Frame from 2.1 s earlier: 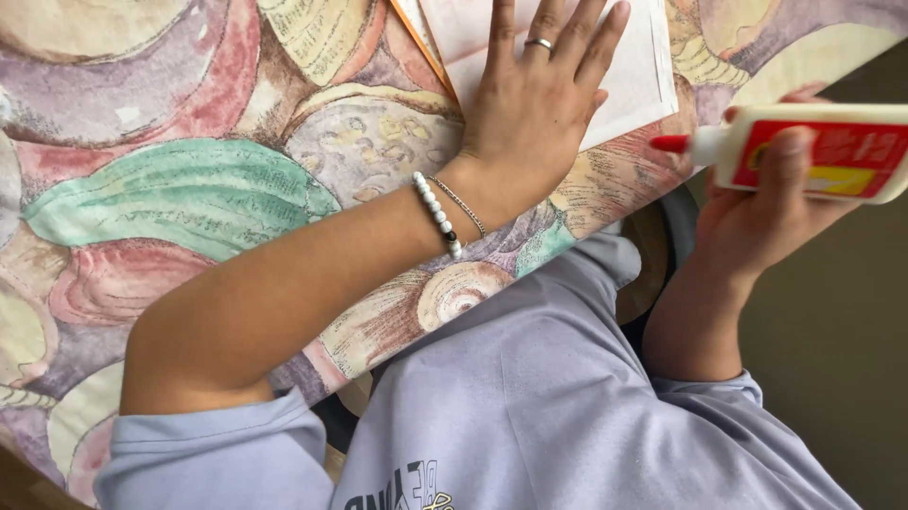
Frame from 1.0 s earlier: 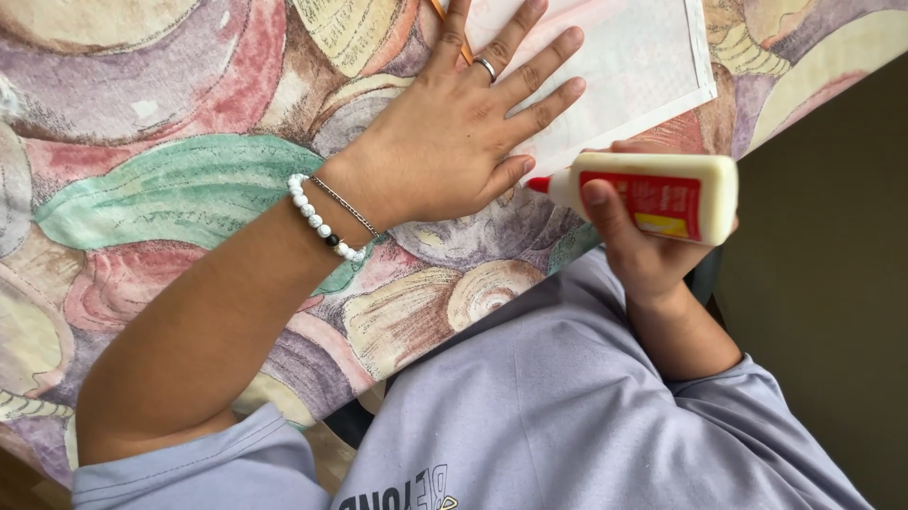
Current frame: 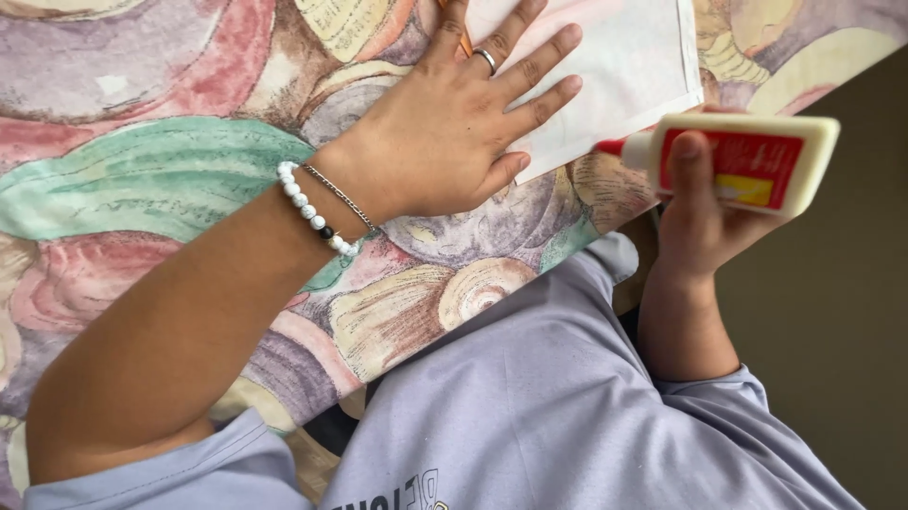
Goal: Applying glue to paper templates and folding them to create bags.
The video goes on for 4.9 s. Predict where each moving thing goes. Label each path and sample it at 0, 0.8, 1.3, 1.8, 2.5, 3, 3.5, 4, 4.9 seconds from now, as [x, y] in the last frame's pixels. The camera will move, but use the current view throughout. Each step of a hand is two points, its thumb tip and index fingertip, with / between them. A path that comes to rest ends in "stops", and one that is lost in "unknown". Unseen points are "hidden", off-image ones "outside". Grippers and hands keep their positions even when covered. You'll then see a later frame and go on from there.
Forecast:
white glue bottle with red nozzle: [733, 163] [775, 154] [797, 152] [842, 132] [849, 43] outside stops
left hand: [535, 159]/[582, 81] [534, 163]/[584, 82] [536, 162]/[585, 83] [536, 160]/[586, 81] [548, 147]/[559, 123] [532, 153]/[540, 170] [522, 160]/[547, 168] [528, 163]/[549, 170] [527, 163]/[556, 169]
right hand: [696, 128]/[740, 118] [727, 124]/[824, 114] [747, 119]/[840, 116] [816, 104]/[861, 118] [856, 27]/[872, 61] [632, 40]/outside outside [640, 55]/outside [642, 75]/outside

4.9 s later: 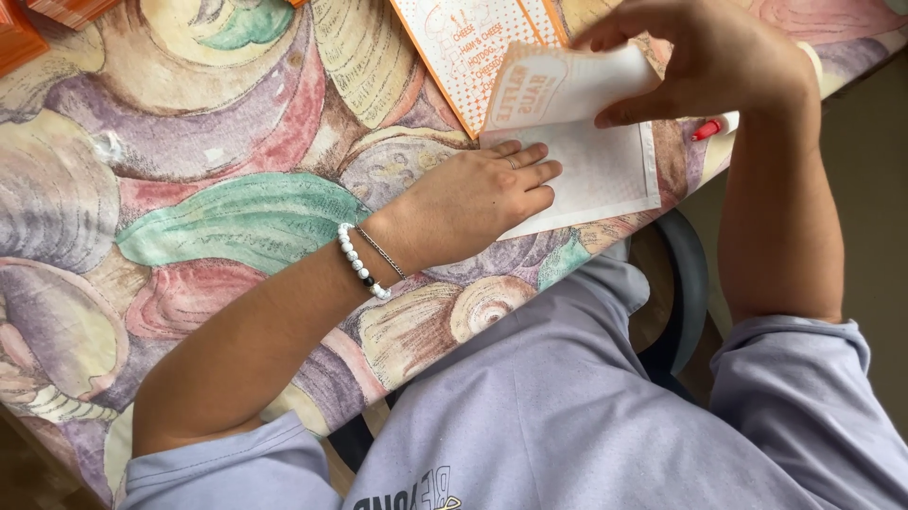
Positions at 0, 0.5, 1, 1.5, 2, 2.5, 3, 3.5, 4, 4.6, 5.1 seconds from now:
orange and white paper bag template: [575, 127] [551, 167] [594, 199] [636, 118] [637, 119] [617, 173] [613, 173] [559, 161] [560, 76] [579, 121] [573, 115]
left hand: [515, 194]/[541, 198] [500, 58]/[513, 123] [549, 162]/[557, 173] [533, 130]/[541, 122] [559, 152]/[552, 76] [572, 127]/[574, 100] [556, 112]/[559, 101] [553, 112]/[556, 88] [440, 41]/[454, 9] [491, 58]/[482, 60] [484, 57]/[477, 57]
right hand: [605, 120]/[599, 56] [590, 110]/[603, 149] [637, 154]/[604, 176] [816, 95]/outside [665, 98]/outside [661, 123]/outside [645, 94]/outside [560, 113]/[575, 82] [606, 117]/[672, 8] [660, 131]/[739, 23] [675, 93]/[759, 21]

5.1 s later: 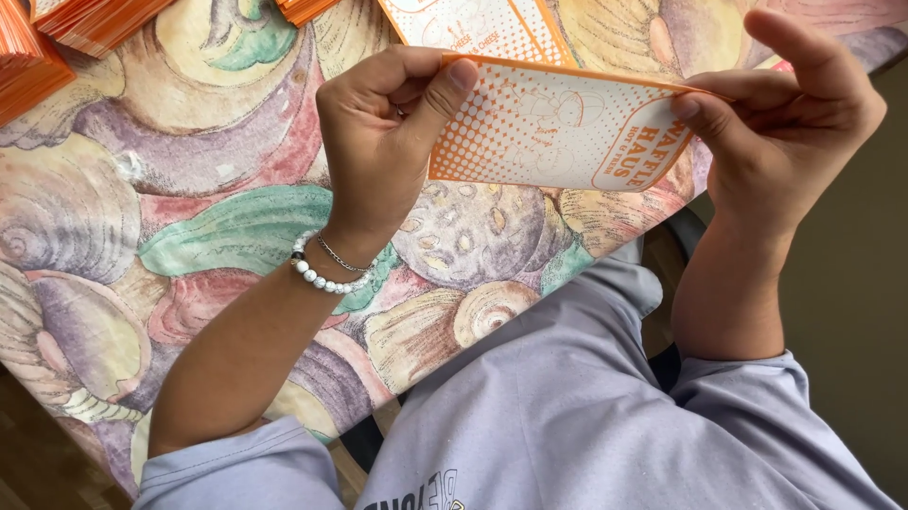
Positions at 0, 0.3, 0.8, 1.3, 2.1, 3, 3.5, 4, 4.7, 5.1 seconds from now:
orange and white paper bag template: [556, 125] [587, 149] [585, 194] [568, 204] [576, 204] [863, 26] outside outside stops
orange and white paper bag template: [468, 25] [468, 25] [468, 25] [468, 25] [468, 25] [468, 25] [468, 25] [468, 25] [479, 39] [470, 67]
left hand: [470, 70]/[466, 70] [462, 74]/[462, 97] [523, 264]/[531, 193] [504, 277]/[516, 195] [497, 274]/[512, 199] [542, 285]/[552, 214] [542, 282]/[554, 210] [498, 200]/[486, 114] [505, 176]/[478, 73] [442, 90]/[390, 26]
right hand: [673, 94]/[756, 19] [674, 89]/[703, 59] [619, 141]/[604, 124] [604, 161]/[592, 144] [654, 141]/[636, 134] [824, 76]/[892, 23] unknown

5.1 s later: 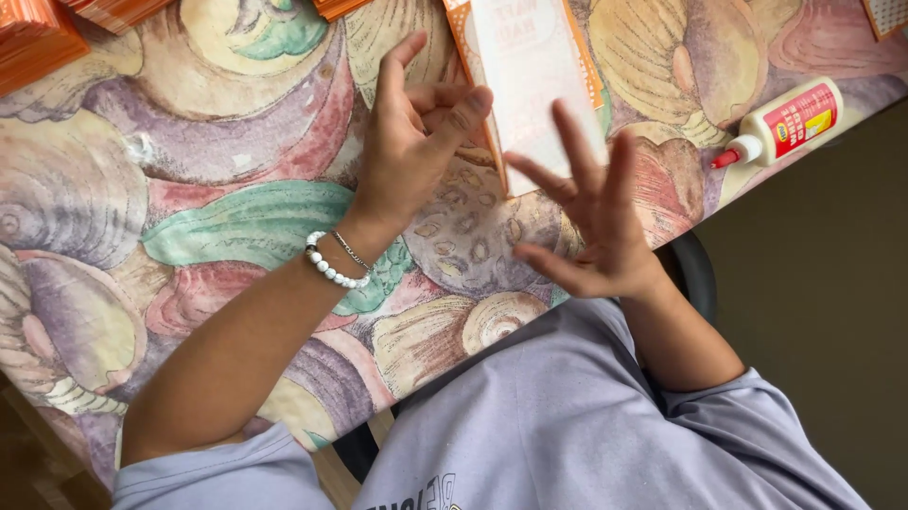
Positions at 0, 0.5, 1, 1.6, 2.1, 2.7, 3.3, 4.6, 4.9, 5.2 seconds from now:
white glue bottle with red nozzle: [787, 123] [787, 123] [787, 123] [843, 94] [761, 141] [647, 206] [648, 214] [700, 200] [692, 212] [665, 222]
orange and white paper bag template: [528, 85] [497, 118] [506, 126] [589, 117] [582, 105] [580, 107] [579, 117] [584, 103] [596, 97] [596, 86]
left hand: [480, 101]/[425, 32] [493, 162]/[530, 120] [480, 199]/[511, 157] [556, 188]/[584, 146] [536, 206]/[573, 164] [540, 213]/[577, 158] stops
right hand: [516, 238]/[615, 141] [553, 194]/[578, 116] [801, 172]/[756, 94] [832, 129]/[857, 104] unknown

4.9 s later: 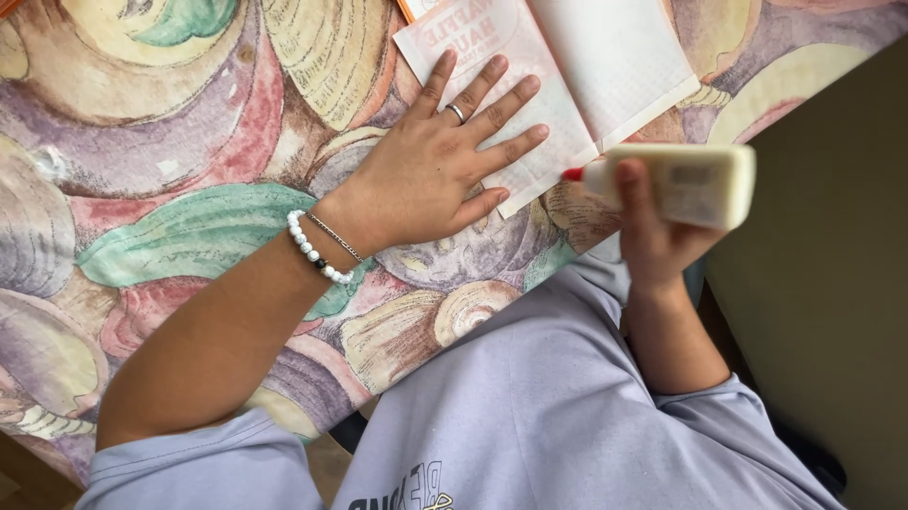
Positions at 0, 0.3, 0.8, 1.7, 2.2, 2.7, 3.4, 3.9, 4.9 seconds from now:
white glue bottle with red nozzle: [674, 184] [646, 195] [658, 194] [696, 161] [807, 111] [736, 180] [616, 250] [633, 239] [715, 191]
orange and white paper bag template: [553, 74] [549, 68] [558, 62] [556, 57] [487, 84] [530, 86] [532, 91] stops
left hand: [509, 195]/[551, 131] [510, 196]/[550, 130] [513, 197]/[553, 130] [512, 192]/[551, 125] [516, 164]/[537, 127] [590, 127]/[624, 87] [526, 228]/[552, 158] stops
right hand: [628, 164]/[668, 161] [608, 178]/[641, 167] [610, 184]/[647, 168] [662, 140]/[691, 133] [833, 107]/[748, 116] [688, 171]/[732, 149] [568, 253]/[587, 222] [593, 229]/[620, 202] [669, 178]/[755, 163]

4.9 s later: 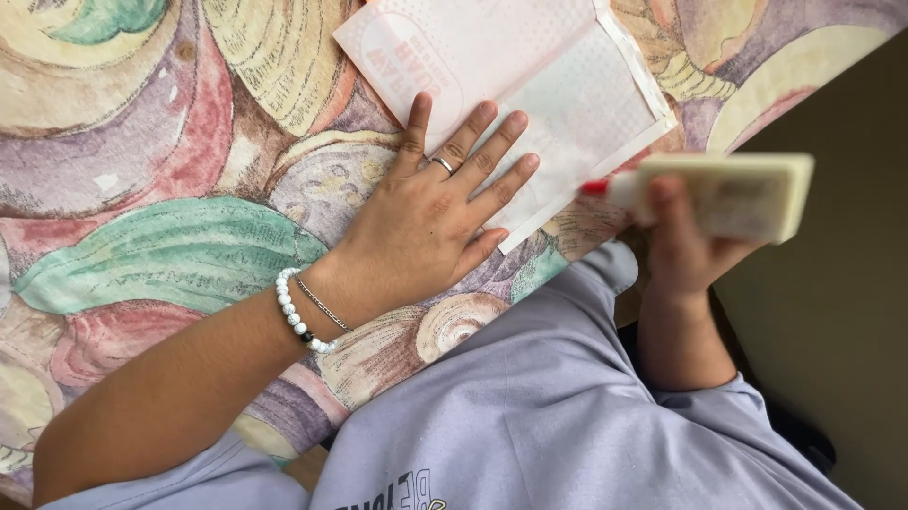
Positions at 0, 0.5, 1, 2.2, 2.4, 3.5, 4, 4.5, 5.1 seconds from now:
white glue bottle with red nozzle: [717, 195] [803, 148] [777, 149] [863, 42] stops
orange and white paper bag template: [514, 92] [512, 92] [512, 89] [553, 153] [552, 154] [549, 143] [533, 188] [528, 217] [518, 213]
left hand: [509, 236]/[540, 159] [510, 238]/[542, 158] [509, 237]/[543, 159] [512, 271]/[501, 253] [500, 301]/[428, 285] [462, 149]/[469, 170] [479, 196]/[474, 112] [464, 189]/[466, 163] [452, 172]/[448, 160]
right hand: [666, 177]/[760, 162] [747, 130]/[851, 130] [743, 123]/[806, 92] [614, 126]/outside [618, 123]/outside [786, 103]/outside [606, 147]/outside [614, 165]/[710, 53] [606, 138]/[634, 103]

